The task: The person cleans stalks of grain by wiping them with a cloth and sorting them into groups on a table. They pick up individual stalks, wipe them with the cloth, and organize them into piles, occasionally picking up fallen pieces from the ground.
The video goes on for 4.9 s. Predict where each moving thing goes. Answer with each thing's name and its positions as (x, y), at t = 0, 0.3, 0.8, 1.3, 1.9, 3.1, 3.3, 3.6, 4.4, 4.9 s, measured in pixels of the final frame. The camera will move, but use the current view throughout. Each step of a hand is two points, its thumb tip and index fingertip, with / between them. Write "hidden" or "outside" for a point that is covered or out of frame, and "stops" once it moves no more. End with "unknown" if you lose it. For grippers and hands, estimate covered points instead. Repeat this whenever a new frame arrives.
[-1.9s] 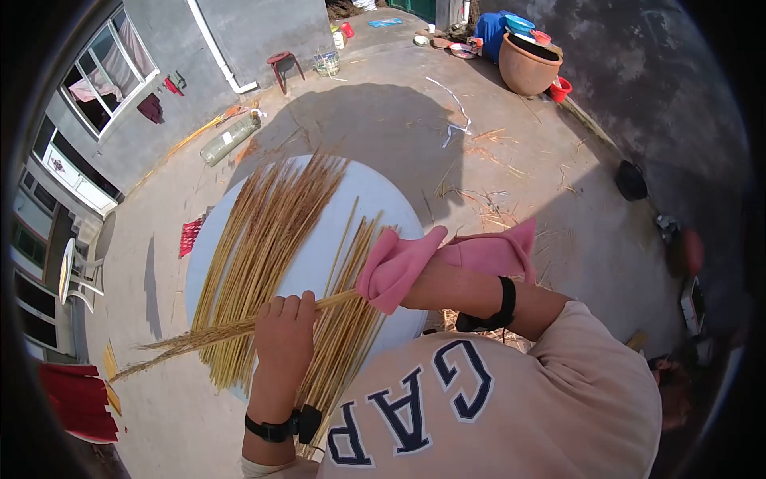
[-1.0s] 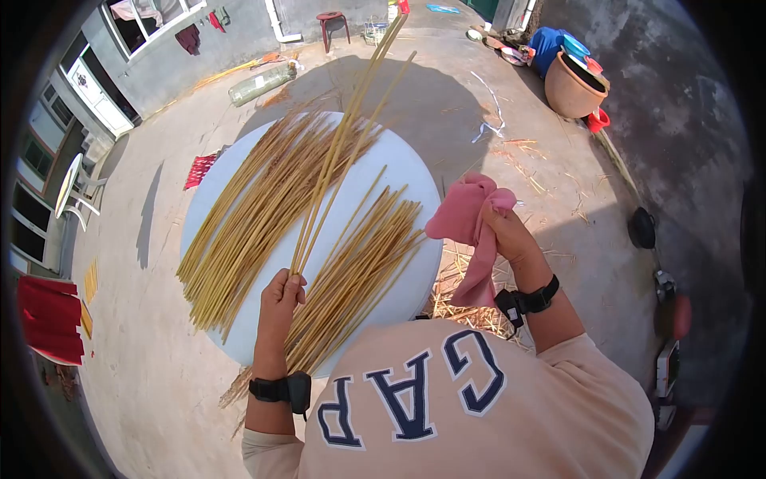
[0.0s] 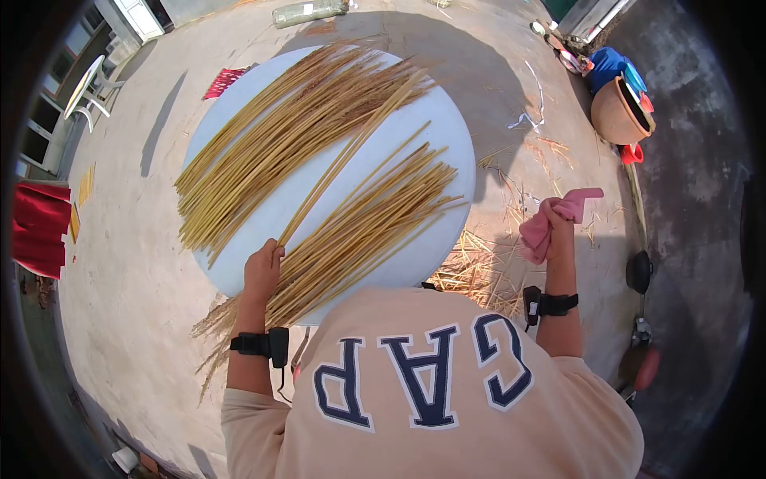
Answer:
pink cloth: (545, 225) (430, 236) (429, 234) (428, 236) (430, 235) (495, 195) (472, 182) (533, 184) (545, 165) (581, 187)
small bunch of grain stalks: (317, 194) (330, 220) hidden hidden hidden hidden hidden hidden hidden hidden
small bunch of grain stalks: hidden hidden hidden hidden (292, 183) (475, 126) (531, 156) (520, 183) (544, 131) (651, 157)
left hand: (281, 246)/(276, 253) (315, 230)/(307, 231) (319, 235)/(309, 221) (265, 221)/(252, 206) (256, 221)/(255, 216) (381, 189)/(371, 200) (458, 199)/(444, 202) (404, 237)/(386, 248) (399, 219)/(388, 242) (365, 184)/(372, 157)
right hand: (543, 205)/(544, 204) (424, 259)/(426, 250) (423, 263)/(422, 251) (420, 260)/(420, 250) (424, 261)/(422, 253) (499, 209)/(489, 202) (488, 166)/(486, 165) (596, 142)/(590, 141) (573, 148)/(556, 127) (610, 163)/(606, 150)

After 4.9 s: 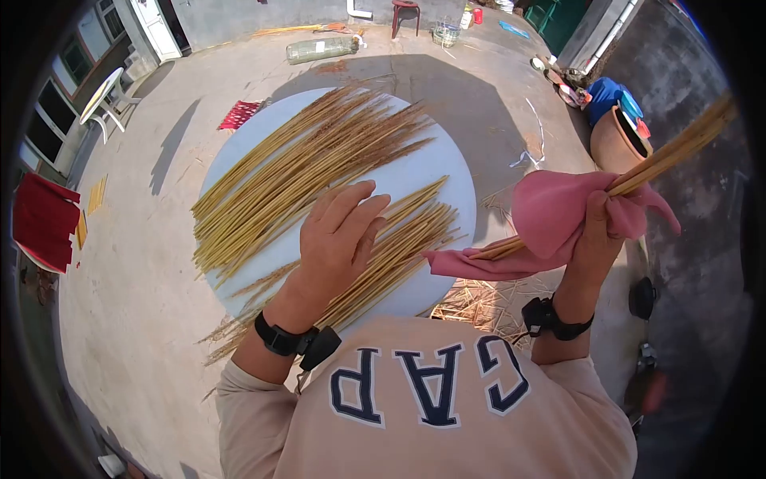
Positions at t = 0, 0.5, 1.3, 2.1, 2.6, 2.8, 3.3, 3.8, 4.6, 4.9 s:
pink cloth: (560, 218) (467, 258) (515, 230) (595, 225) (490, 236) (503, 239) (542, 251) (446, 271) stops
small bunch of grain stalks: (622, 184) (364, 274) (428, 198) (421, 235) (435, 251) (400, 266) (323, 242) (323, 249) hidden hidden
left hand: (378, 220)/(385, 198) (350, 282)/(339, 271) (370, 235)/(366, 246) (322, 272)/(318, 281) (409, 260)/(415, 247) (379, 274)/(381, 265) (300, 264)/(293, 264) (311, 267)/(303, 251) (274, 251)/(265, 233) (276, 246)/(275, 242)
right hand: (585, 195)/(583, 184) (441, 267)/(444, 271) (541, 221)/(519, 219) (650, 224)/(641, 220) (547, 208)/(540, 200) (616, 211)/(602, 204) (536, 238)/(538, 235) (430, 295)/(436, 285) (430, 289)/(437, 272) (432, 291)/(439, 274)

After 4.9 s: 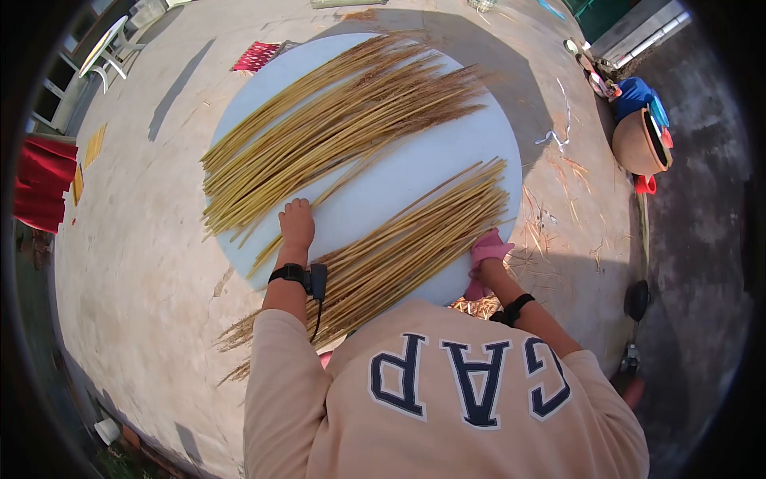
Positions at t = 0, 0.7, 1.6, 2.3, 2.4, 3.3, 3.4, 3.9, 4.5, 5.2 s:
pink cloth: (487, 253) (500, 257) (603, 244) (670, 271) (669, 281) (596, 250) (603, 236) (588, 247) (623, 259) (491, 262)
small bunch of grain stalks: (341, 183) (417, 142) (582, 238) (671, 260) (679, 274) (476, 236) (480, 225) (532, 188) (528, 256) (364, 244)
left hand: (305, 208)/(304, 203) (358, 205)/(356, 211) (521, 267)/(510, 261) (573, 257)/(591, 238) (588, 255)/(610, 243) (433, 234)/(424, 231) (394, 219)/(378, 223) (487, 217)/(482, 224) (481, 260)/(466, 263) (350, 255)/(346, 243)
right hand: (468, 269)/(476, 252) (492, 259)/(497, 246) (657, 229)/(650, 219) (713, 278)/(707, 268) (719, 290)/(714, 282) (577, 249)/(581, 233) (600, 241)/(603, 232) (602, 249)/(588, 249) (669, 256)/(664, 254) (479, 265)/(481, 257)

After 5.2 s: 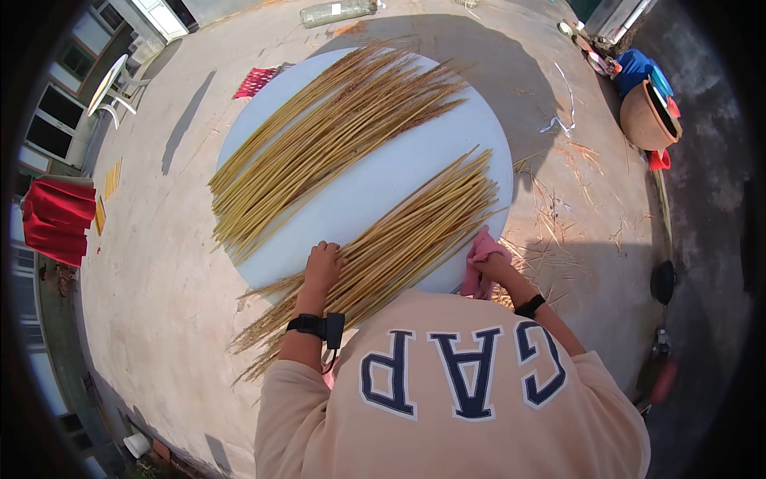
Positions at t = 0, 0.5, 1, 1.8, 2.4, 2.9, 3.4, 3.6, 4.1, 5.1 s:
pink cloth: (483, 254) (478, 249) (481, 250) (485, 256) (563, 215) (654, 216) (553, 196) (574, 200) (607, 188) (538, 239)
small bunch of grain stalks: hidden hidden (346, 177) (360, 136) (597, 189) (540, 128) (604, 168) (618, 166) (563, 131) (430, 240)
left hand: (342, 258)/(337, 247) (319, 229)/(312, 214) (308, 203)/(304, 192) (311, 186)/(310, 194) (541, 240)/(525, 253) (446, 232)/(435, 240) (504, 238)/(501, 224) (487, 248)/(483, 241) (474, 227)/(463, 219) (416, 248)/(403, 235)
right hand: (471, 258)/(474, 250) (462, 267)/(467, 262) (466, 266)/(467, 254) (476, 257)/(478, 249) (571, 204)/(564, 195) (686, 209)/(674, 193) (573, 174)/(564, 174) (610, 163)/(606, 162) (627, 192)/(611, 168) (494, 242)/(492, 239)

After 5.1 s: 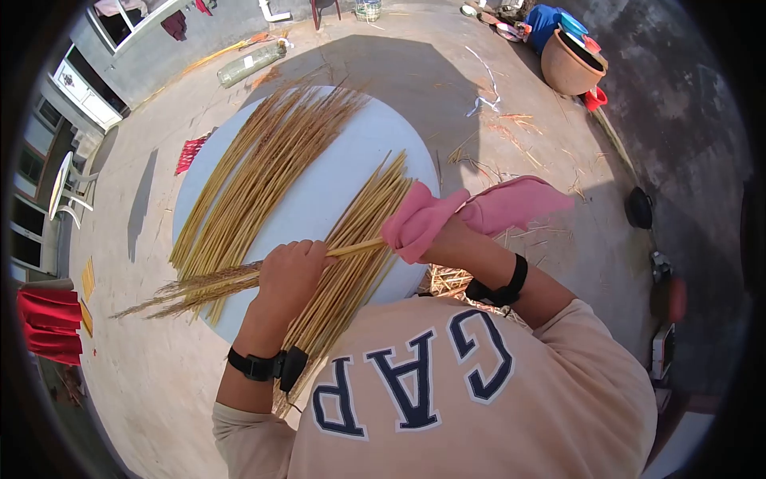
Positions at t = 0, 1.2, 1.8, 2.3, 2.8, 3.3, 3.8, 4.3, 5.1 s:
pink cloth: (449, 216) (432, 211) (553, 172) (472, 218) (415, 249) stops
small bunch of grain stalks: (341, 251) (389, 197) (389, 271) (302, 262) (300, 278) hidden hidden hidden hidden
small bunch of grain stalks: hidden hidden hidden hidden hidden hidden (252, 216) (231, 205) (216, 173)
left hand: (331, 262)/(315, 254) (362, 231)/(357, 247) (336, 301)/(323, 306) (288, 294)/(278, 300) (298, 294)/(283, 281) (248, 271)/(230, 255) (229, 261)/(228, 255) (215, 249)/(211, 251) (214, 250)/(207, 252)
right hand: (405, 234)/(401, 231) (431, 209)/(424, 206) (599, 145)/(589, 145) (459, 211)/(460, 204) (405, 276)/(406, 260) (407, 266)/(402, 247) (407, 272)/(405, 252) (408, 269)/(406, 252) (405, 272)/(405, 259)

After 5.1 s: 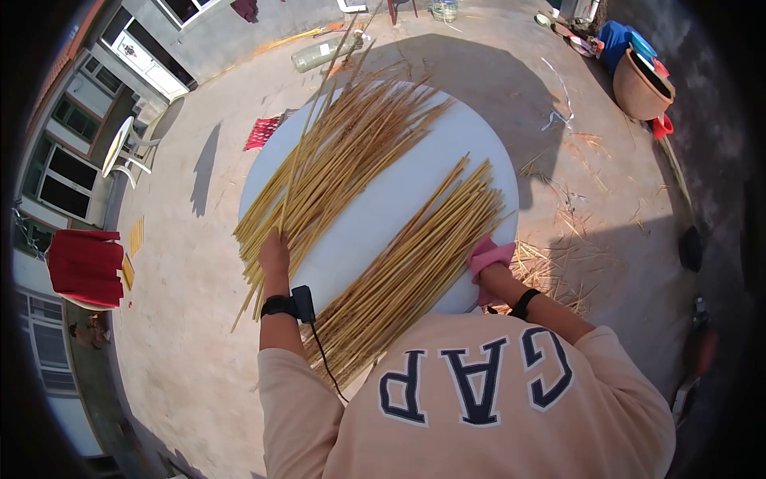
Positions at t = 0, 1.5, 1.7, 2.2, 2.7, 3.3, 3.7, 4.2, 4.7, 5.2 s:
pink cloth: (488, 256) (567, 191) (605, 181) (564, 159) (617, 175) (513, 243) (564, 169) (479, 236) (484, 212) (547, 187)
small bunch of grain stalks: (299, 156) (612, 153) (615, 164) (610, 129) (660, 120) (368, 291) (326, 302) (425, 240) (456, 232) (454, 272)
left hand: (288, 231)/(279, 231) (539, 224)/(532, 219) (508, 239)/(492, 244) (507, 200)/(494, 190) (508, 256)/(538, 231) (412, 284)/(398, 274) (343, 302)/(327, 295) (426, 243)/(427, 250) (451, 250)/(445, 223) (395, 321)/(380, 315)
right hand: (474, 280)/(476, 268) (583, 164)/(578, 160) (653, 137)/(637, 128) (573, 170)/(569, 147) (612, 143)/(622, 125) (463, 258)/(454, 236) (552, 157)/(556, 132) (499, 240)/(478, 174) (514, 160)/(510, 159) (603, 127)/(599, 138)

